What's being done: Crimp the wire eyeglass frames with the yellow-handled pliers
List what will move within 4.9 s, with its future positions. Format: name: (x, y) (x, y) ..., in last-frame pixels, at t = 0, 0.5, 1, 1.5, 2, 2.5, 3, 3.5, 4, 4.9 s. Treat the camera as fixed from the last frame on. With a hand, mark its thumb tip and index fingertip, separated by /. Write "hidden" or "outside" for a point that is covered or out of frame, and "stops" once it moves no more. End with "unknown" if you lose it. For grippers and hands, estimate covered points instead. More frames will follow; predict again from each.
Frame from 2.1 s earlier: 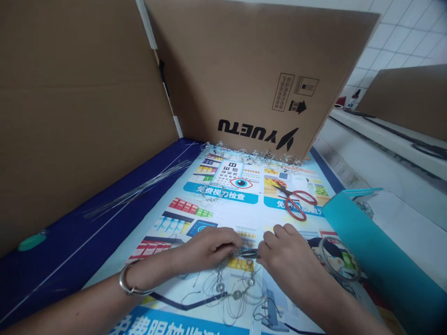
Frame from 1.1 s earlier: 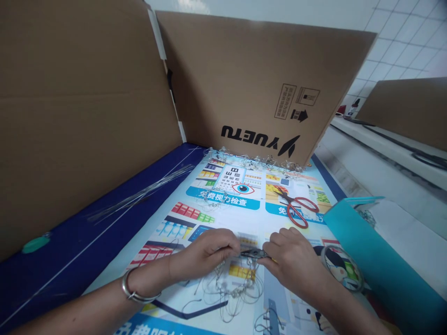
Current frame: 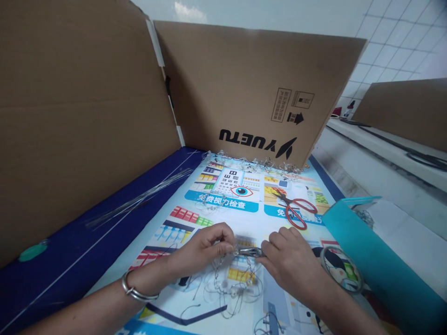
yellow-handled pliers: (256, 252) (256, 255) (256, 255) (255, 259) (256, 261) (258, 263) (258, 264) (259, 266) (258, 262) (258, 262)
looped silver wire frame: (235, 274) (236, 277) (241, 279) (239, 282) (239, 285) (240, 286) (238, 288) (237, 292) (239, 287) (239, 284)
left hand: (232, 246)/(231, 247) (234, 249)/(233, 254) (235, 252)/(241, 251) (232, 252)/(235, 259) (233, 258)/(235, 262) (230, 262)/(238, 265) (229, 261)/(240, 266) (228, 264)/(238, 268) (231, 261)/(235, 264) (231, 259)/(234, 263)
right hand: (260, 258)/(267, 255) (261, 259)/(269, 258) (266, 258)/(267, 261) (265, 261)/(268, 264) (264, 266)/(273, 267) (264, 267)/(272, 267) (262, 272)/(273, 269) (262, 274)/(274, 272) (263, 268)/(271, 265) (264, 268)/(270, 268)

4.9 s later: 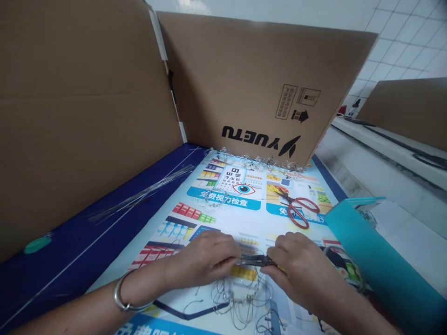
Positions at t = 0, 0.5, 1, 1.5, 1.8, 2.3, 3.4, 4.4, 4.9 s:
yellow-handled pliers: (261, 261) (260, 262) (260, 264) (261, 256) (260, 258) (257, 259) (266, 236) stops
looped silver wire frame: (242, 282) (241, 283) (242, 284) (242, 279) (241, 279) (241, 279) (238, 264) stops
left hand: (234, 257)/(237, 261) (234, 258)/(236, 262) (234, 263)/(236, 265) (235, 257)/(237, 260) (235, 254)/(239, 257) (235, 256)/(236, 260) (233, 241)/(234, 248) (225, 261)/(232, 256) (232, 251)/(233, 254)
right hand: (267, 266)/(273, 266) (266, 269)/(273, 268) (266, 271)/(272, 273) (270, 263)/(276, 265) (267, 264)/(274, 264) (262, 266)/(269, 266) (265, 240)/(271, 238) (262, 247)/(256, 245) (260, 249)/(255, 247)

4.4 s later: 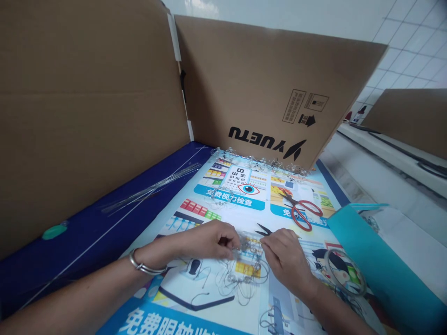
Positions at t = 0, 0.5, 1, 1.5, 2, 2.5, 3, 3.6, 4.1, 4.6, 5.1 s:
looped silver wire frame: (246, 262) (246, 258) (246, 254) (246, 255) (246, 253) (245, 255) (246, 255) stops
left hand: (232, 257)/(238, 253) (238, 248)/(239, 251) (238, 243)/(240, 247) (240, 241)/(242, 245) (239, 246)/(243, 245) (232, 274)/(252, 244) (240, 263)/(248, 244) (240, 261)/(246, 243) (236, 261)/(243, 242) (235, 260)/(242, 242) (237, 264)/(238, 263)
right hand: (267, 245)/(261, 244) (265, 247)/(260, 245) (261, 252)/(254, 243) (259, 247)/(255, 248) (259, 248)/(254, 250) (259, 248)/(255, 250) (259, 249)/(254, 250) (265, 249)/(257, 245) (260, 262)/(258, 255) (260, 260)/(259, 262) (262, 260)/(261, 264)

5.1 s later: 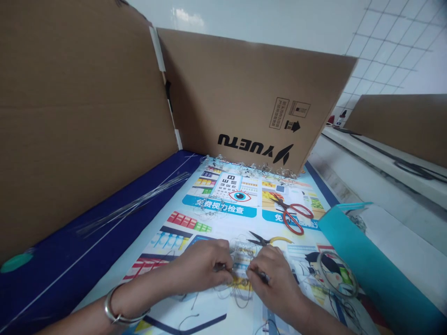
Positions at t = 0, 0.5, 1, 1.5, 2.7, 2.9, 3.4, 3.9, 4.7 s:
left hand: (229, 277)/(229, 276) (223, 277)/(226, 283) (230, 246)/(242, 246) (235, 251)/(243, 254) (228, 256)/(234, 260) (227, 255)/(235, 256) (228, 284)/(237, 269) (237, 278)/(241, 276) (230, 263)/(236, 268)
right hand: (254, 270)/(254, 275) (253, 269)/(253, 277) (253, 269)/(252, 276) (255, 266)/(251, 272) (249, 281)/(243, 267) (251, 278)/(243, 265) (258, 270)/(254, 263) (253, 270)/(249, 259) (251, 262)/(245, 257)

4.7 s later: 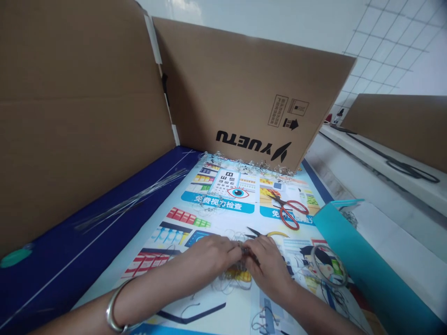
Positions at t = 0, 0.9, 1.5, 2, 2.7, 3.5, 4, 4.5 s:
looped silver wire frame: (238, 263) (233, 257) (235, 258) (234, 256) (232, 243) (237, 246) (233, 244) (234, 244)
left hand: (229, 257)/(234, 261) (217, 237)/(235, 230) (217, 249)/(238, 239) (218, 248)/(237, 236) (215, 219)/(226, 215) (222, 267)/(248, 229) (222, 223)/(220, 226) (221, 223)/(220, 226)
right hand: (249, 256)/(243, 251) (258, 256)/(249, 242) (261, 250)/(249, 238) (263, 249)/(250, 237) (271, 244)/(258, 231) (266, 244)/(258, 229) (268, 244)/(256, 229) (262, 240)/(243, 229)

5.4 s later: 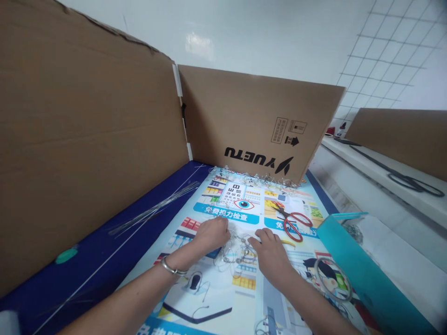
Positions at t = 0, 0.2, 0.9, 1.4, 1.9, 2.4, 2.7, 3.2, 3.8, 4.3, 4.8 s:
looped silver wire frame: (236, 249) (236, 249) (236, 249) (235, 249) (234, 248) (234, 247) (235, 246) (236, 243) (237, 242) (238, 242) (246, 235)
left hand: (224, 231)/(225, 231) (224, 231)/(224, 231) (212, 236)/(215, 236) (216, 236)/(218, 239) (218, 233)/(218, 237) (222, 230)/(220, 232) (224, 230)/(220, 230) (223, 227)/(222, 226) (212, 222)/(213, 220) (221, 250)/(221, 240) (233, 238)/(235, 231)
right hand: (262, 249)/(250, 240) (262, 249)/(249, 240) (265, 250)/(250, 238) (265, 249)/(248, 237) (265, 249)/(248, 238) (264, 249)/(248, 238) (265, 249)/(248, 239) (264, 249)/(250, 237) (269, 243)/(262, 232) (254, 254)/(250, 244) (259, 249)/(255, 252)

